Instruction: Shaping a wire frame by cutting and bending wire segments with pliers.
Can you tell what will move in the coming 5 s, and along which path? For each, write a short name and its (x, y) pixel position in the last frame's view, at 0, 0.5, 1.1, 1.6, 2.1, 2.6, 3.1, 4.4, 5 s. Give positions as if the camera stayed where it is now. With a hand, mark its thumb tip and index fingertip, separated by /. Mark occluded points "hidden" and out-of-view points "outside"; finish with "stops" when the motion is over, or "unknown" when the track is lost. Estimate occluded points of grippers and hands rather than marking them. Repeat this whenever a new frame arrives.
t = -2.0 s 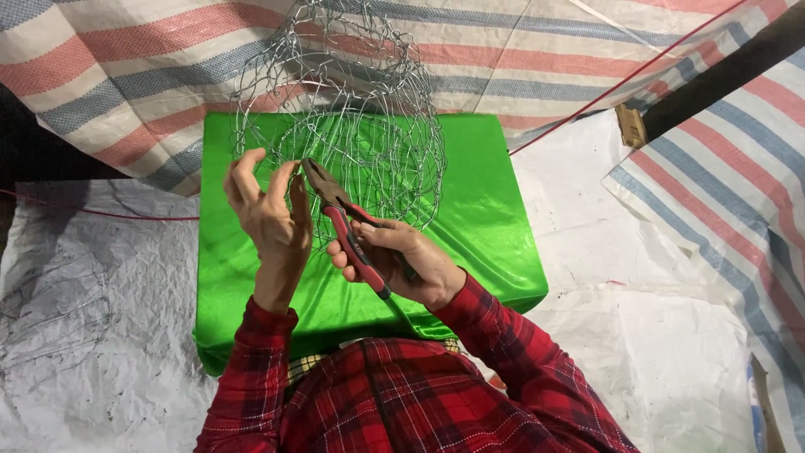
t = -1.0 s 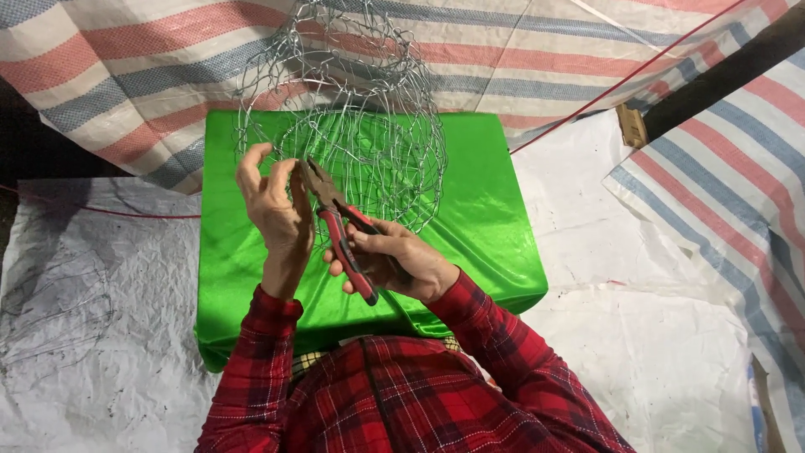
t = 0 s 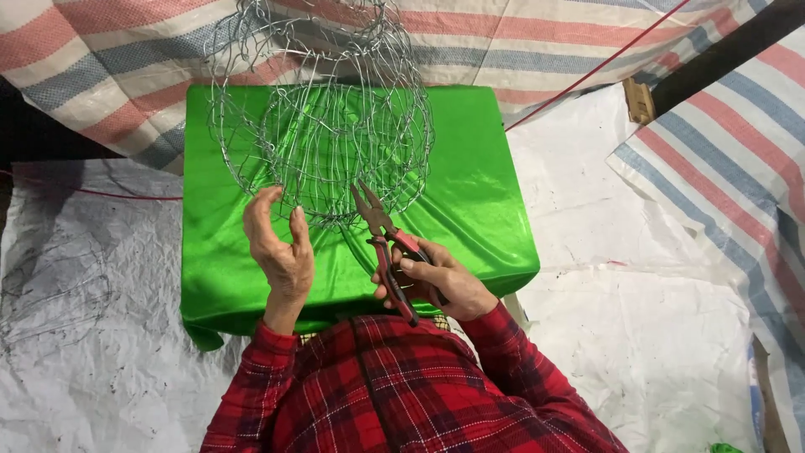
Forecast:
pliers with red and black handles: (384, 235) (385, 223) (355, 230) (342, 226) (325, 228) (326, 225) (328, 233) (322, 243) (281, 216)
left hand: (292, 206)/(283, 188) (327, 207)/(318, 197) (291, 195)/(274, 183) (287, 191)/(292, 200) (285, 194)/(291, 209) (288, 193)/(295, 210) (288, 193)/(294, 207) (263, 211)/(270, 210) (242, 175)/(256, 179)
right hand: (402, 259)/(395, 255) (410, 247)/(397, 243) (385, 254)/(372, 251) (374, 246)/(361, 245) (356, 244)/(344, 247) (351, 247)/(344, 244) (350, 254)/(346, 254) (351, 260)/(341, 261) (306, 234)/(300, 238)

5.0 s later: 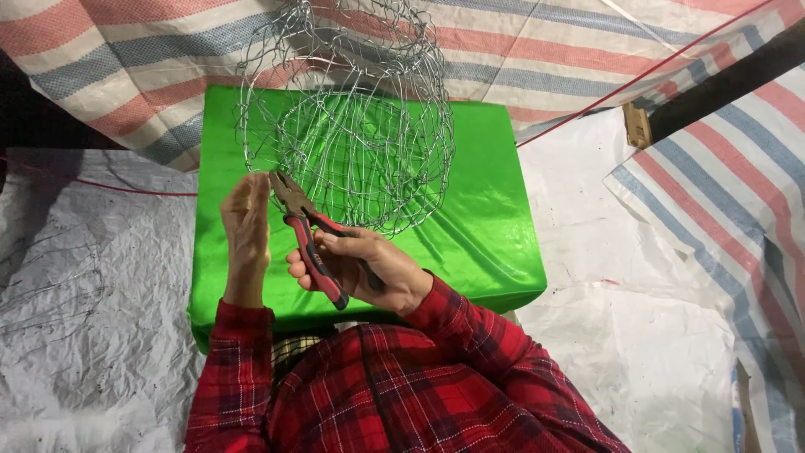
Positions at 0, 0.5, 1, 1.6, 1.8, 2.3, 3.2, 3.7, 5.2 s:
pliers with red and black handles: (303, 215) (292, 210) (318, 229) (403, 210) (398, 216) (390, 200) (385, 190) (386, 190) (391, 199)
left hand: (261, 173)/(273, 177) (269, 173)/(278, 194) (265, 172)/(277, 179) (346, 200)/(325, 180) (366, 199)/(341, 182) (348, 185)/(341, 175) (342, 182)/(338, 171) (339, 183)/(336, 180) (342, 181)/(339, 184)
right hand: (326, 234)/(319, 238) (310, 232)/(299, 234) (338, 255)/(335, 254) (427, 230)/(417, 230) (429, 233)/(417, 236) (425, 213)/(408, 219) (420, 200)/(406, 207) (422, 199)/(408, 205) (427, 206)/(411, 216)

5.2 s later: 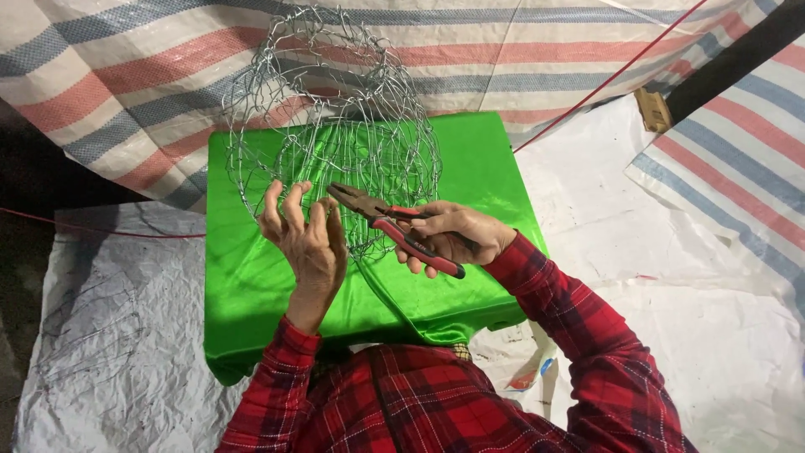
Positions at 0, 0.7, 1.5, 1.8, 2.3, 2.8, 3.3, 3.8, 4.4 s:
pliers with red and black handles: (382, 215) (380, 214) (387, 232) (387, 229) (383, 226) (376, 227) (376, 227) (374, 233) (458, 216)
left hand: (333, 202)/(331, 206) (330, 199)/(327, 206) (328, 245)/(324, 227) (332, 235)/(338, 218) (334, 221)/(349, 221) (335, 215)/(351, 216) (334, 217)/(346, 222) (336, 214)/(350, 224) (323, 236)/(324, 222)
right hand: (417, 219)/(404, 230) (411, 224)/(402, 227) (422, 242)/(411, 245) (421, 237)/(410, 241) (419, 230)/(406, 236) (412, 232)/(398, 240) (409, 237)/(399, 239) (405, 246)/(396, 250) (456, 245)/(453, 244)

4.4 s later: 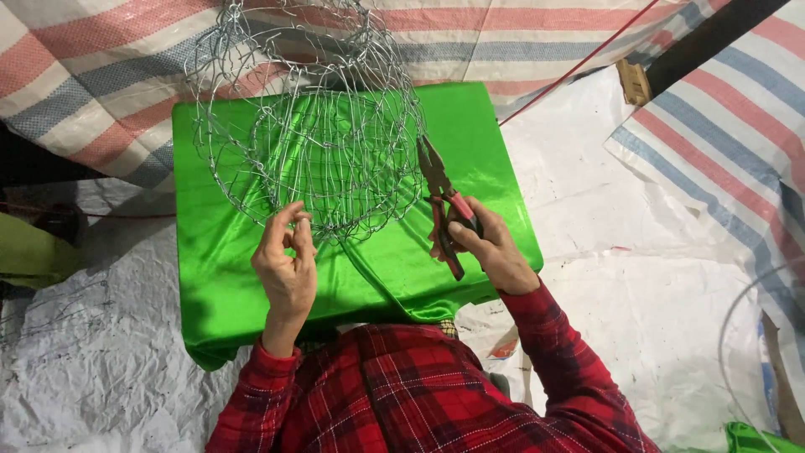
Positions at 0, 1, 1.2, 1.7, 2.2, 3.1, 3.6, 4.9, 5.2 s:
pliers with red and black handles: (443, 194) (452, 196) (460, 184) (403, 204) (397, 194) (397, 189) (391, 191) (392, 199) (390, 201)
left hand: (302, 219)/(303, 203) (352, 173)/(338, 166) (347, 174)/(338, 169) (337, 176)/(343, 163) (353, 179)/(344, 172) (339, 201)/(322, 175) (352, 181)/(361, 167) (344, 182)/(359, 179) (340, 186)/(355, 178)
right hand: (441, 224)/(438, 223) (450, 215)/(448, 213) (456, 208)/(453, 205) (434, 226)/(418, 225) (435, 203)/(420, 210) (426, 198)/(414, 202) (430, 197)/(413, 207) (429, 208)/(414, 214) (415, 214)/(396, 204)

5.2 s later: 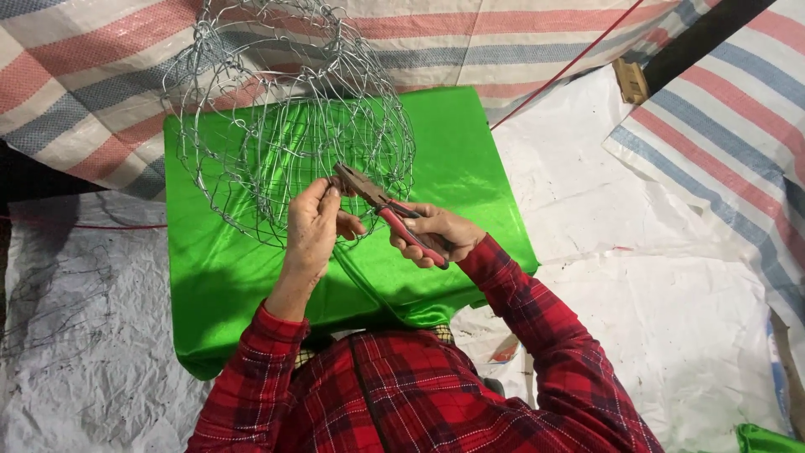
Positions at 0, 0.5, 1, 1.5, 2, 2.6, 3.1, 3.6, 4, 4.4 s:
pliers with red and black handles: (384, 206) (377, 212) (385, 234) (350, 229) (345, 212) (338, 209) (344, 216) (369, 253) (350, 249) (342, 243)
left hand: (334, 192)/(349, 184) (329, 188)/(348, 188) (317, 214)/(311, 182) (292, 212)/(283, 194) (304, 192)/(302, 202) (307, 197)/(307, 207) (308, 192)/(305, 202) (287, 231)/(272, 220) (317, 236)/(311, 218) (316, 232)/(320, 224)
right hand: (409, 219)/(390, 209) (401, 230)/(378, 214) (414, 252)/(401, 253) (382, 244)/(369, 247) (383, 225)/(367, 232) (370, 223)/(360, 224) (374, 232)/(363, 233) (400, 268)/(389, 270) (384, 262)/(372, 263) (371, 259)/(361, 259)

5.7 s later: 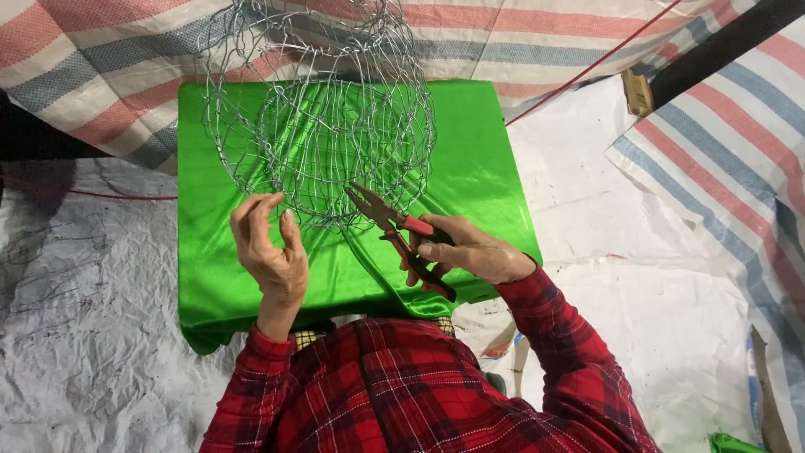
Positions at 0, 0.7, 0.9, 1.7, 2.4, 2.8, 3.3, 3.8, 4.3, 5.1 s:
pliers with red and black handles: (394, 226) (382, 232) (382, 231) (371, 231) (368, 232) (364, 231) (364, 235) (388, 229) (403, 208) (405, 202)
left hand: (285, 206)/(282, 193) (312, 214)/(310, 203) (327, 210)/(321, 197) (338, 216)/(341, 216) (335, 214)/(339, 220) (336, 215)/(339, 218) (340, 214)/(343, 216) (326, 213)/(328, 204) (315, 213)/(316, 200) (299, 204)/(298, 185)
right hand: (422, 244)/(417, 248) (410, 249)/(404, 252) (406, 251)/(400, 251) (401, 244)/(393, 247) (390, 251)/(384, 250) (387, 250)/(386, 253) (386, 253)/(382, 254) (413, 244)/(410, 247) (430, 227)/(424, 232) (428, 225)/(418, 225)

